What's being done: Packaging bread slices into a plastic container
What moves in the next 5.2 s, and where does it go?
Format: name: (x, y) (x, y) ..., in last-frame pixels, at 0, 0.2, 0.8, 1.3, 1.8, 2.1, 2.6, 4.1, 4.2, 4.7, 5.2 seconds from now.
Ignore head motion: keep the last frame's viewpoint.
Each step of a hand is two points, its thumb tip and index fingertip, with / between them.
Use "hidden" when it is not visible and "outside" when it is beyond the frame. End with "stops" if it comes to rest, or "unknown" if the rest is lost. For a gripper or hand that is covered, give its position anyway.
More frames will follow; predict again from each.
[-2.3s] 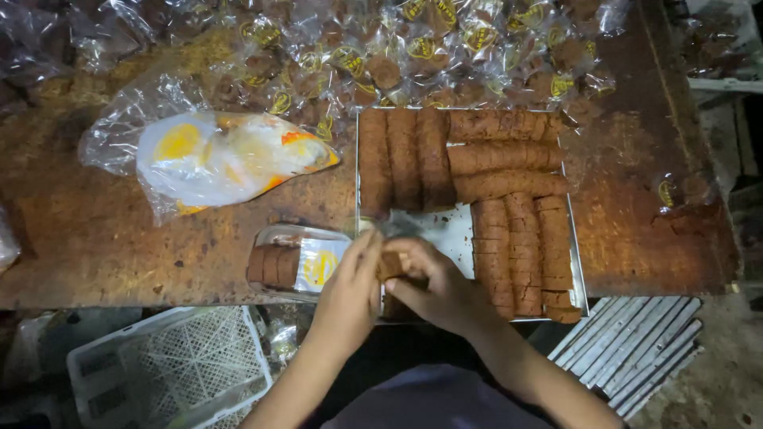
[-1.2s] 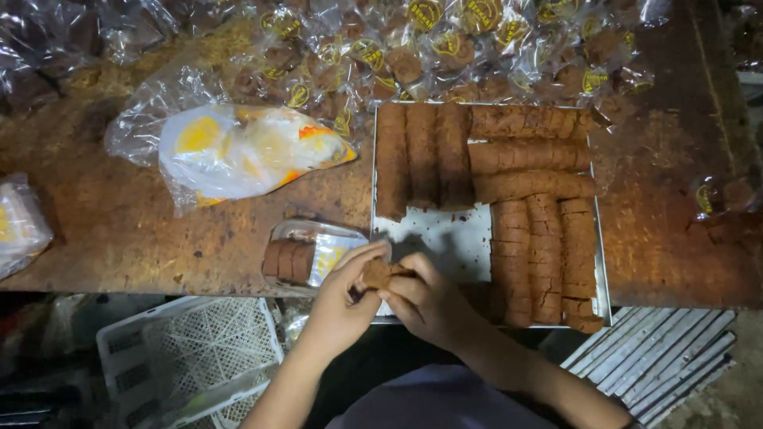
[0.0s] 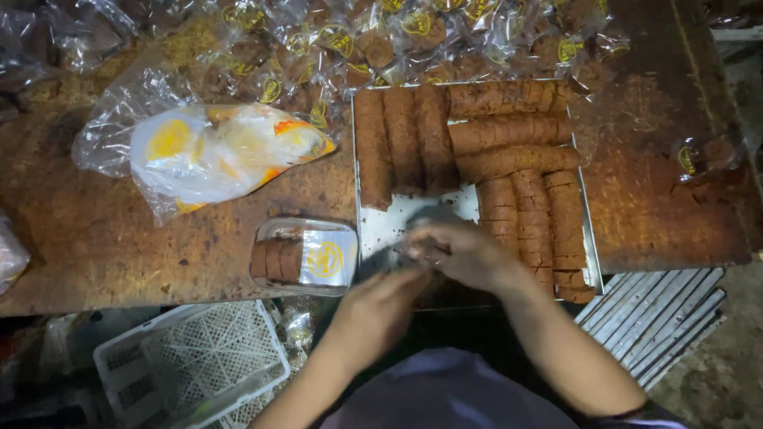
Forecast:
brown bread slice: (424, 259) (459, 121) hidden hidden hidden hidden hidden hidden hidden hidden hidden
brown bread slice: hidden (414, 289) (378, 260) (407, 244) (423, 240) (419, 257) hidden hidden hidden hidden hidden
brown bread slice: hidden hidden hidden (399, 260) (401, 257) (403, 255) (406, 250) (540, 105) hidden hidden hidden
brown bread slice: hidden hidden hidden hidden hidden hidden (440, 285) (440, 285) (440, 285) (415, 284) (406, 281)
clear wrapper with yellow logo: (417, 256) (459, 116) hidden hidden hidden hidden hidden hidden hidden hidden hidden
clear wrapper with yellow logo: (324, 259) (322, 254) (325, 257) (324, 256) (379, 244) (399, 227) hidden hidden hidden hidden hidden
clear wrapper with yellow logo: hidden hidden hidden hidden hidden (318, 264) (323, 255) (539, 108) hidden hidden hidden
clear wrapper with yellow logo: hidden hidden hidden hidden hidden hidden hidden (323, 254) (323, 255) (325, 259) (387, 239)
left hand: (401, 301)/(428, 278) (353, 272)/(349, 265) (351, 268)/(359, 246) (346, 277)/(357, 252) (388, 280)/(400, 245) (396, 269)/(405, 244) (357, 277)/(353, 275) (355, 278)/(352, 271) (357, 278)/(350, 275) (361, 282)/(366, 277) (385, 275)/(400, 244)
right hand: (412, 255)/(401, 250) (506, 208)/(542, 121) (399, 261)/(389, 232) (415, 253)/(415, 236) (433, 257)/(450, 229) (404, 278)/(403, 239) (481, 202)/(475, 194) (543, 189)/(586, 143) (505, 216)/(510, 181) (422, 295)/(399, 259) (408, 277)/(393, 259)

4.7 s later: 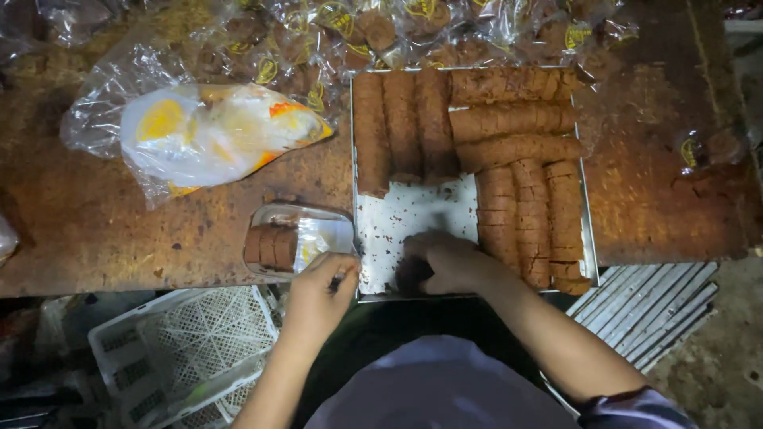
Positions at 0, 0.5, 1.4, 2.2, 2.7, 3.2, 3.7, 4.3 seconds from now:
brown bread slice: hidden hidden (436, 272) (508, 152) hidden hidden hidden hidden
brown bread slice: hidden hidden hidden (475, 272) (438, 234) (444, 266) hidden hidden
brown bread slice: hidden hidden hidden hidden hidden hidden (483, 276) (401, 258)
clear wrapper with yellow logo: (320, 247) (384, 228) hidden hidden hidden hidden hidden hidden
clear wrapper with yellow logo: hidden (318, 248) (321, 241) (508, 150) hidden hidden hidden hidden
clear wrapper with yellow logo: hidden hidden hidden (318, 242) (314, 238) (427, 236) hidden hidden
clear wrapper with yellow logo: hidden hidden hidden hidden hidden (320, 248) (324, 238) (376, 233)
left hand: (356, 271)/(361, 265) (381, 264)/(397, 233) (333, 267)/(335, 261) (360, 256)/(355, 241) (352, 265)/(361, 252) (427, 288)/(447, 254) (360, 260)/(345, 261) (388, 280)/(399, 227)
right hand: (418, 284)/(395, 248) (404, 267)/(390, 248) (434, 280)/(426, 252) (521, 208)/(561, 152) (438, 243)/(446, 225) (430, 253)/(439, 230) (495, 284)/(462, 262) (424, 276)/(414, 267)

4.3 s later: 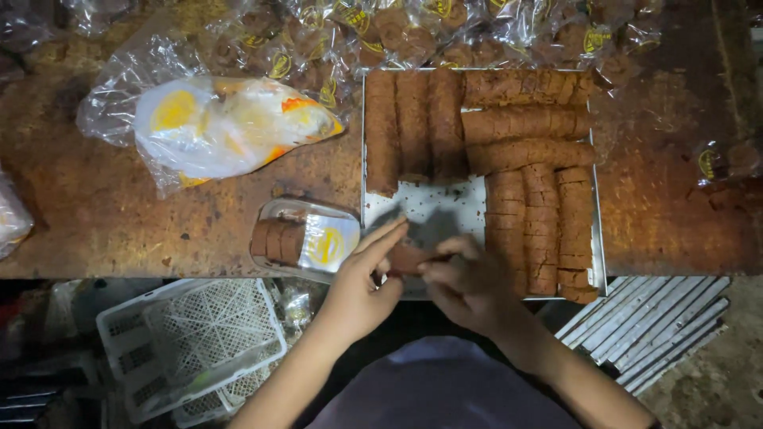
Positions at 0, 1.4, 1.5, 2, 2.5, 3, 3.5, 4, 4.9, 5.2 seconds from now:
brown bread slice: (407, 257) (409, 265) (408, 257) (466, 133) hidden hidden hidden hidden hidden hidden
brown bread slice: hidden (374, 186) (374, 186) (374, 186) (378, 204) (385, 247) (470, 120) hidden hidden hidden
brown bread slice: hidden hidden hidden hidden hidden hidden hidden (389, 219) (371, 232) (391, 249)
clear wrapper with yellow logo: (384, 232) (392, 212) (402, 234) (462, 127) hidden hidden hidden hidden hidden hidden
clear wrapper with yellow logo: (327, 244) (327, 244) (327, 244) (318, 242) (322, 241) (371, 216) (470, 123) hidden hidden hidden
clear wrapper with yellow logo: hidden hidden hidden hidden hidden (317, 230) (321, 229) (325, 228) (353, 221) (372, 213)
left hand: (393, 279)/(406, 227) (437, 258)/(422, 221) (412, 262)/(434, 236) (346, 259)/(357, 230) (355, 257)/(355, 254) (374, 249)/(387, 215) (356, 244)/(356, 222) (358, 257)/(366, 227) (371, 247)/(380, 211) (375, 252)/(382, 209)
right hand: (430, 277)/(419, 267) (397, 261)/(409, 241) (394, 267)/(407, 242) (499, 181)/(515, 144) (382, 211)/(385, 200) (386, 254)/(381, 233) (478, 175)/(485, 128) (390, 234)/(402, 206) (393, 262)/(371, 239) (393, 263)/(373, 224)

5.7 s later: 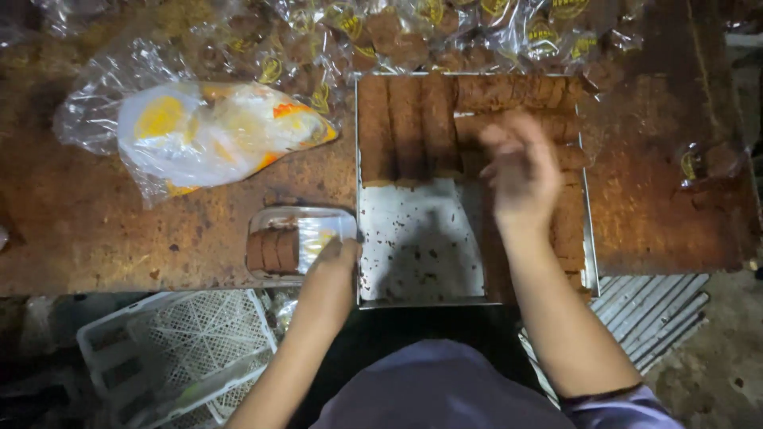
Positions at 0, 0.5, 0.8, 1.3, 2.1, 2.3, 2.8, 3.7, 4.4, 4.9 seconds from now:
brown bread slice: hidden (394, 224) (394, 254) hidden hidden hidden hidden hidden hidden hidden
brown bread slice: hidden hidden hidden hidden (384, 239) (367, 256) hidden hidden hidden hidden
brown bread slice: hidden hidden hidden hidden hidden hidden hidden (382, 238) (401, 249) hidden
clear wrapper with yellow logo: (322, 242) (328, 239) (382, 231) hidden hidden hidden hidden hidden hidden hidden
clear wrapper with yellow logo: hidden hidden (323, 246) (320, 241) (324, 242) (350, 243) hidden hidden hidden hidden
clear wrapper with yellow logo: hidden hidden hidden hidden hidden hidden (320, 245) (328, 218) (388, 238) hidden
left hand: (353, 265)/(355, 256) (347, 248)/(368, 235) (374, 255)/(390, 223) (344, 276)/(352, 259) (347, 256)/(361, 244) (356, 267)/(366, 230) (349, 272)/(355, 258) (366, 256)/(378, 229) (380, 260)/(390, 245) (347, 262)/(350, 256)
right hand: (451, 181)/(461, 155) (397, 237)/(410, 198) (390, 270)/(379, 245) (517, 157)/(518, 142) (390, 250)/(392, 220) (372, 268)/(358, 259) (439, 143)/(455, 102) (371, 262)/(374, 211) (418, 208)/(391, 212) (440, 184)/(452, 164)

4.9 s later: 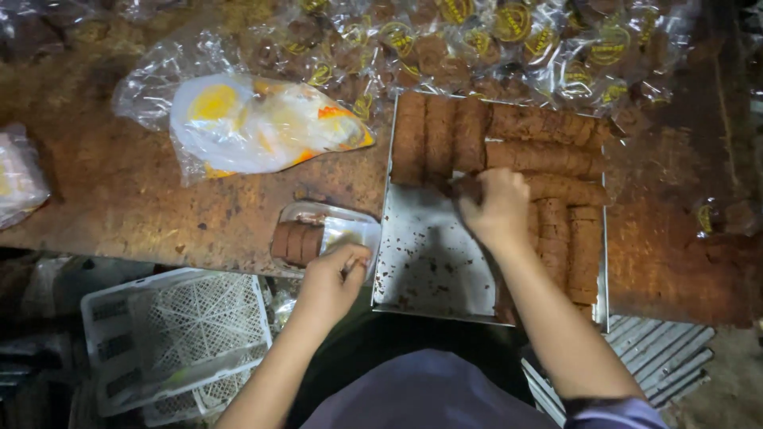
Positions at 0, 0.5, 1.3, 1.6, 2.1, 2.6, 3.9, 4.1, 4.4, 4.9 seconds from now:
brown bread slice: (466, 188) (421, 247) (433, 255) (433, 322) hidden hidden hidden hidden hidden hidden
brown bread slice: hidden hidden hidden hidden hidden hidden (393, 231) (391, 241) (414, 233) hidden
clear wrapper with yellow logo: (346, 241) (395, 219) (426, 279) (433, 316) hidden hidden hidden hidden hidden hidden
clear wrapper with yellow logo: hidden hidden hidden hidden hidden hidden (340, 207) (372, 224) (405, 233) hidden
left hand: (368, 263)/(371, 258) (407, 257)/(418, 230) (422, 269)/(421, 255) (421, 265)/(426, 256) (382, 261)/(374, 258) (375, 255)/(385, 223) (370, 243)/(378, 204) (378, 247)/(384, 209) (396, 255)/(406, 234) (350, 251)/(347, 252)
right hand: (464, 203)/(477, 186) (405, 256)/(402, 235) (433, 250)/(425, 244) (439, 275)/(420, 273) (449, 180)/(465, 162) (393, 265)/(381, 253) (403, 247)/(392, 226) (396, 257)/(376, 232) (422, 224)/(415, 205) (405, 205)/(412, 193)

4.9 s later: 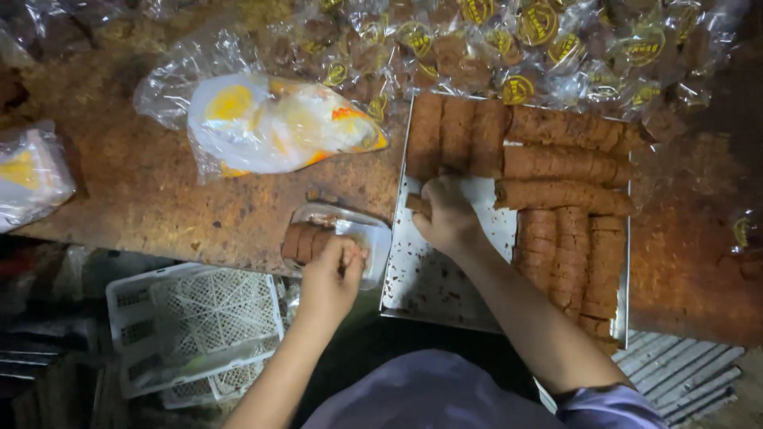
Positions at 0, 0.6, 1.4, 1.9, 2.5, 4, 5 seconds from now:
brown bread slice: (418, 205) (431, 252) hidden hidden hidden hidden hidden
brown bread slice: hidden hidden (411, 212) (441, 241) hidden hidden hidden
brown bread slice: hidden hidden hidden hidden hidden (416, 214) (467, 211)
clear wrapper with yellow logo: (352, 242) (409, 226) hidden hidden hidden hidden hidden
clear wrapper with yellow logo: hidden (356, 250) (351, 246) (403, 225) hidden hidden hidden
clear wrapper with yellow logo: hidden hidden hidden hidden hidden (357, 241) (459, 213)
left hand: (363, 255)/(359, 256) (405, 275)/(424, 252) (381, 270)/(396, 258) (413, 271)/(429, 244) (382, 266)/(384, 264) (363, 263)/(380, 245) (402, 285)/(424, 256)
right hand: (420, 208)/(427, 196) (411, 257)/(417, 233) (412, 224)/(425, 193) (425, 241)/(436, 222) (423, 185)/(425, 159) (404, 229)/(412, 207) (468, 193)/(463, 191)

